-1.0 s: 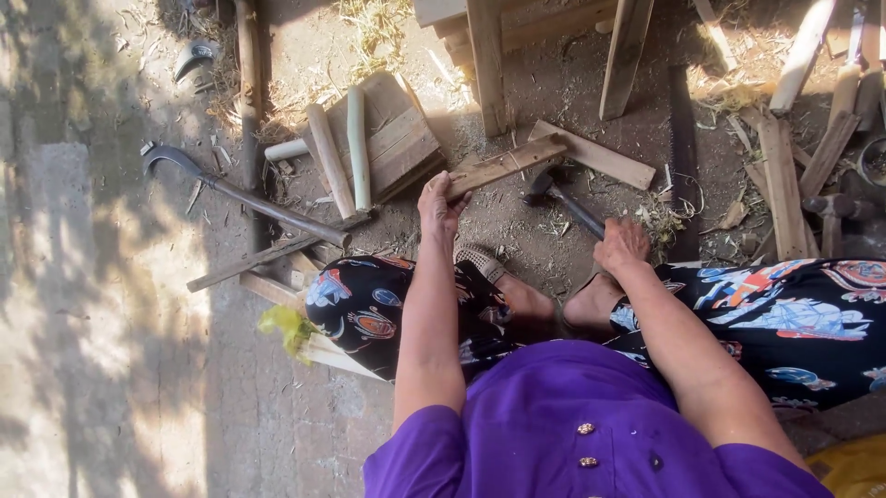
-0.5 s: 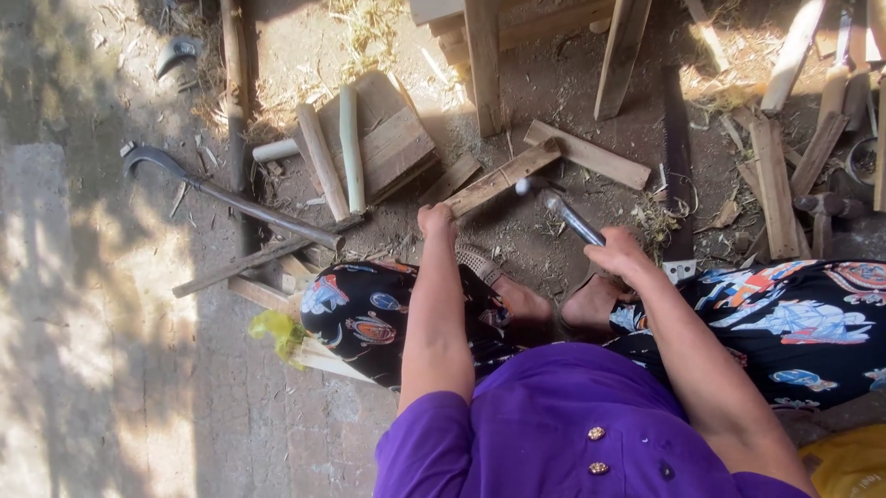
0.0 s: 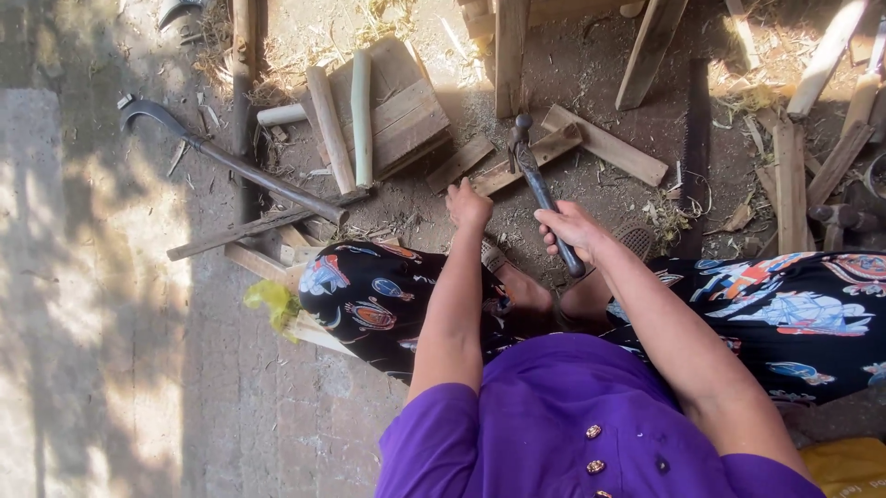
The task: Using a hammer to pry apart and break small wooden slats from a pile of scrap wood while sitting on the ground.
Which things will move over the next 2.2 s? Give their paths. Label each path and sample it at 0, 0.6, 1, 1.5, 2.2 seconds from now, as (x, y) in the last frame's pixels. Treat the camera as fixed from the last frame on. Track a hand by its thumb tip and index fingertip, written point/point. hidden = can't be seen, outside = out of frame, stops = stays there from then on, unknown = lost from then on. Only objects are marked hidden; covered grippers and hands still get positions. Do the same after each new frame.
short wooden slat with nails: (522, 162) (535, 167) (533, 185) stops
left hand: (480, 199)/(468, 180) (487, 160)/(476, 141) (535, 185)/(519, 192) (525, 162)/(503, 162) (565, 106)/(584, 123)
right hand: (536, 212)/(541, 217) (532, 220)/(536, 222) (538, 219)/(542, 204) (526, 192)/(520, 191) (556, 161)/(569, 173)

